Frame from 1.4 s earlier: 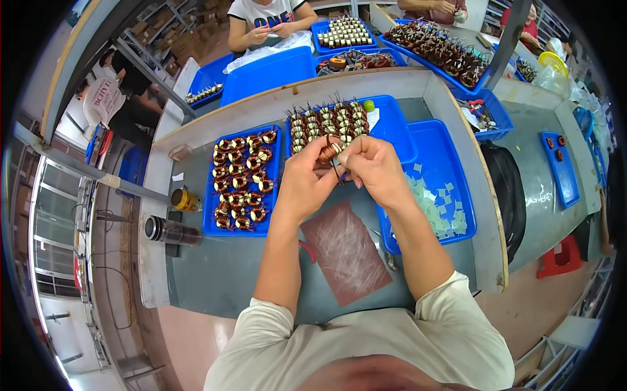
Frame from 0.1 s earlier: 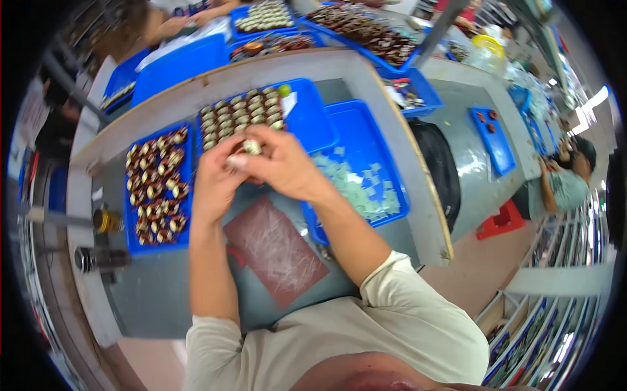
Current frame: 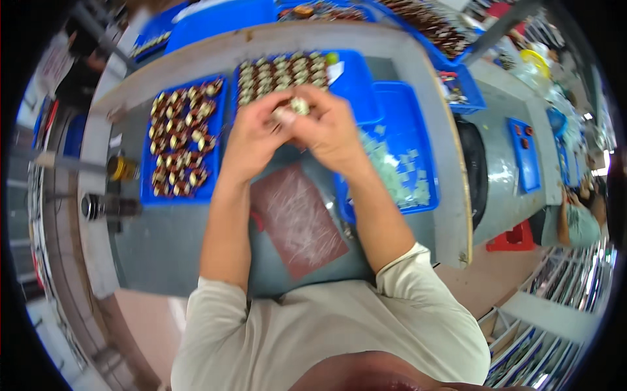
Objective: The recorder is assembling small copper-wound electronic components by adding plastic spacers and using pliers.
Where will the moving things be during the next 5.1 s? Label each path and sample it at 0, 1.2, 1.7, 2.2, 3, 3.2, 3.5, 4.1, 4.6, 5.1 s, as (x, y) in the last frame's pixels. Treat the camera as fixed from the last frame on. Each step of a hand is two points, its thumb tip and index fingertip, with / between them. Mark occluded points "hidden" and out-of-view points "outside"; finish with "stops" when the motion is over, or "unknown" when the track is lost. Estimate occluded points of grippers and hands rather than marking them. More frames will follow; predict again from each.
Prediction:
copper-wound toroidal coil: (295, 108) hidden (292, 96) (289, 96) (278, 100) (279, 99) (288, 96) (291, 100) (278, 102) (270, 100)
left hand: (300, 122)/(299, 92) (301, 119)/(315, 96) (295, 106)/(302, 86) (286, 108)/(287, 90) (273, 115)/(274, 88) (269, 113)/(270, 89) (282, 113)/(282, 88) (278, 108)/(274, 68) (288, 117)/(283, 80) (294, 105)/(259, 80)
right hand: (279, 116)/(283, 104) (332, 83)/(302, 83) (313, 94)/(305, 80) (304, 104)/(294, 93) (290, 112)/(289, 100) (289, 110)/(289, 96) (299, 106)/(296, 92) (297, 112)/(286, 96) (301, 102)/(289, 87) (303, 94)/(287, 89)

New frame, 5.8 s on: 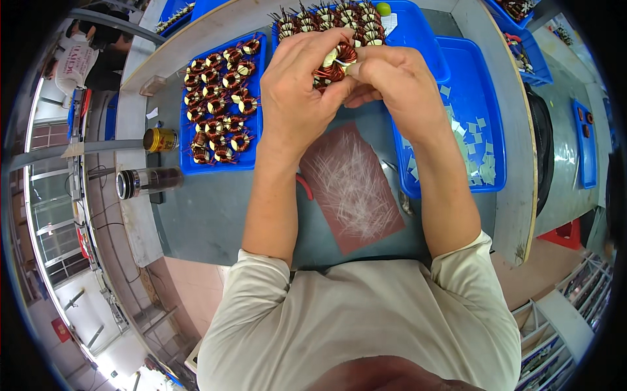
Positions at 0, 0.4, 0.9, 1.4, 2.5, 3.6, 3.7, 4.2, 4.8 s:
copper-wound toroidal coil: (336, 62) (339, 61) (338, 60) (337, 65) (345, 41) (338, 50) (337, 53) (338, 55) (340, 58)
left hand: (349, 72)/(347, 35) (352, 70)/(346, 34) (360, 75)/(346, 30) (351, 76)/(346, 37) (337, 55)/(332, 26) (334, 64)/(335, 38) (330, 65)/(332, 41) (333, 67)/(333, 46) (335, 76)/(336, 52)
right hand: (357, 64)/(346, 81) (359, 64)/(347, 80) (360, 62)/(345, 76) (354, 68)/(344, 82) (360, 53)/(344, 52) (351, 62)/(343, 71) (353, 65)/(344, 64) (355, 64)/(347, 54) (353, 67)/(347, 59)

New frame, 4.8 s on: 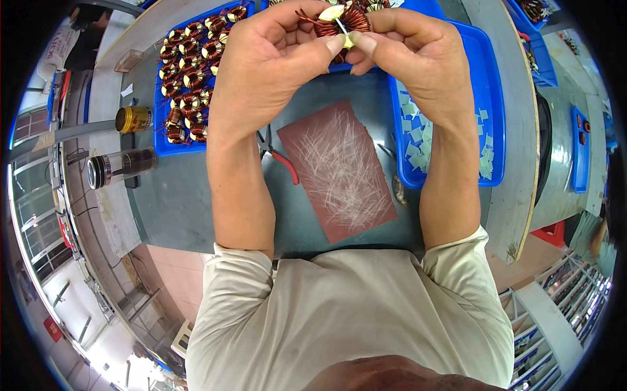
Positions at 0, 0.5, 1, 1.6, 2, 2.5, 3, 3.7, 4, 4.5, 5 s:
copper-wound toroidal coil: (341, 25) (338, 26) (328, 11) (328, 10) (324, 11) (338, 10) (345, 12) (350, 11) (349, 12) (353, 12) (395, 2)
left hand: (334, 46)/(337, 17) (330, 33)/(331, 15) (321, 18)/(327, 5) (323, 15)/(332, 6) (320, 35)/(336, 16) (328, 21)/(337, 11) (341, 28)/(339, 5) (357, 31)/(350, 8) (357, 33)/(346, 9) (363, 35)/(352, 9) (376, 47)/outside
right hand: (357, 37)/(349, 28) (350, 40)/(352, 38) (351, 25)/(339, 14) (352, 23)/(344, 8) (350, 21)/(346, 13) (355, 23)/(352, 9) (371, 24)/(355, 14) (384, 14)/(353, 17) (380, 15)/(354, 15) (378, 7)/(352, 14) (413, 6)/(375, 2)

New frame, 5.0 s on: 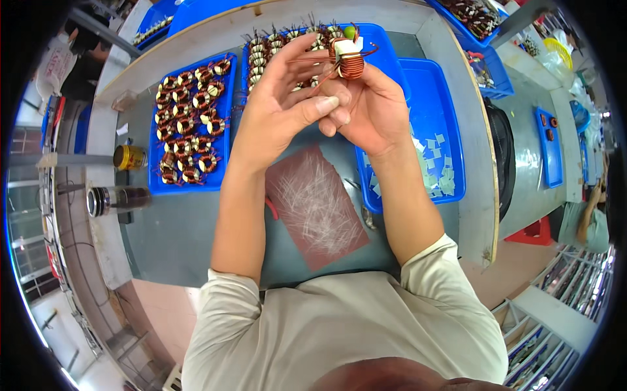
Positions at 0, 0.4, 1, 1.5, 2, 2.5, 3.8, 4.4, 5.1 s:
copper-wound toroidal coil: (347, 58) (322, 76) (297, 63) (290, 140) (287, 204) (289, 227) (286, 230) (310, 213) (323, 236)
needle-nose pliers with worn dark handles: (365, 212) (365, 212) (365, 212) (365, 212) (365, 212) (365, 212) (395, 245) (391, 256) (380, 259)
left hand: (332, 98)/(312, 40) (335, 90)/(318, 29) (299, 78)/(292, 44) (355, 114)/(352, 81) (302, 216)/(302, 196) (300, 234)/(303, 220) (304, 235)/(302, 223) (334, 224)/(328, 210) (345, 247)/(342, 234)
right hand: (362, 58)/(331, 60) (338, 69)/(311, 84) (326, 88)/(316, 102) (413, 232)/(410, 222) outside/(538, 338) outside (390, 251)/(410, 231) (393, 252)/(380, 242) (370, 249)/(380, 246)

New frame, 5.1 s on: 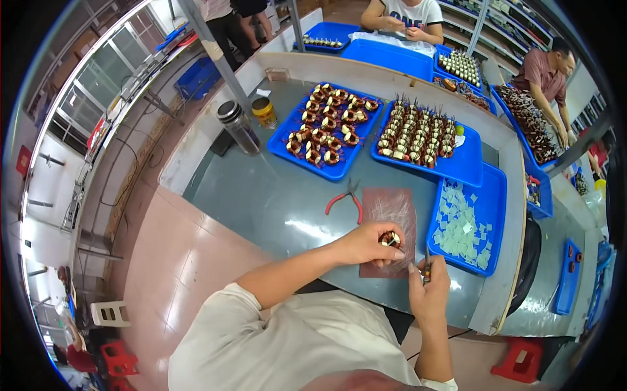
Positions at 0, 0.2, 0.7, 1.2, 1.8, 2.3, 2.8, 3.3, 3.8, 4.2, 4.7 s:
copper-wound toroidal coil: (389, 240) (382, 221) (390, 236) (387, 242) (385, 259) (385, 244) (390, 253) (394, 257) (394, 252) (394, 262) (400, 258)
needle-nose pliers with worn dark handles: (426, 268) (425, 257) (420, 256) (410, 258) (412, 262) (428, 251) (417, 258) (422, 257) (430, 258) (427, 265) (436, 261)
left hand: (402, 255)/(401, 247) (394, 236)/(393, 226) (398, 250)/(401, 239) (394, 256)/(397, 246) (392, 268)/(399, 256) (397, 255)/(398, 247) (403, 264)/(405, 256) (407, 265)/(407, 260) (409, 254)/(407, 255) (409, 265)/(406, 263) (408, 266)/(413, 259)
right hand: (415, 269)/(423, 269) (416, 256)/(422, 249) (423, 267)/(428, 249) (415, 267)/(419, 252) (411, 267)/(422, 262) (423, 262)/(426, 251) (417, 266)/(426, 259) (418, 261)/(421, 256) (425, 261)/(427, 257) (419, 268)/(424, 269) (424, 264)/(429, 261)

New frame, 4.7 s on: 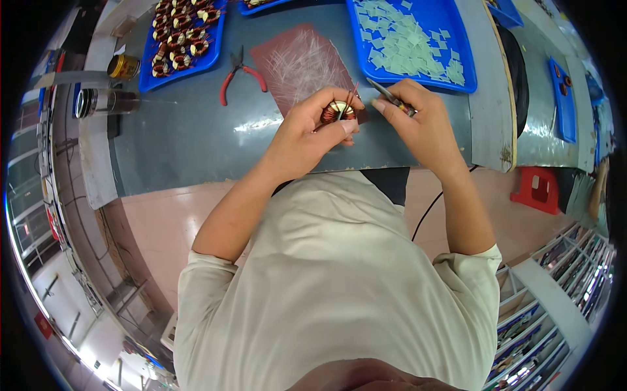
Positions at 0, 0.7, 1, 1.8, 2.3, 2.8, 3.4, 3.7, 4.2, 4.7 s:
copper-wound toroidal coil: (338, 113) (333, 107) (339, 113) (337, 110) (341, 124) (332, 98) (334, 107) (338, 117) (321, 104) (331, 121)
needle-nose pliers with worn dark handles: (392, 98) (381, 104) (383, 110) (387, 106) (382, 111) (404, 85) (389, 102) (381, 100) (392, 73) (382, 102)
left hand: (353, 120)/(358, 107) (354, 119)/(350, 105) (354, 120)/(352, 116) (348, 119)/(349, 109) (350, 131)/(353, 117) (348, 107)/(350, 93) (349, 116)/(354, 101) (346, 129)/(349, 113) (327, 94)/(339, 92) (331, 99)/(352, 111)
right hand: (378, 107)/(385, 101) (380, 114)/(380, 97) (380, 115)/(382, 104) (387, 115)/(395, 105) (383, 117)/(390, 113) (395, 98)/(398, 83) (391, 111)/(398, 100) (384, 107)/(387, 99) (385, 83)/(390, 76) (365, 112)/(369, 105)

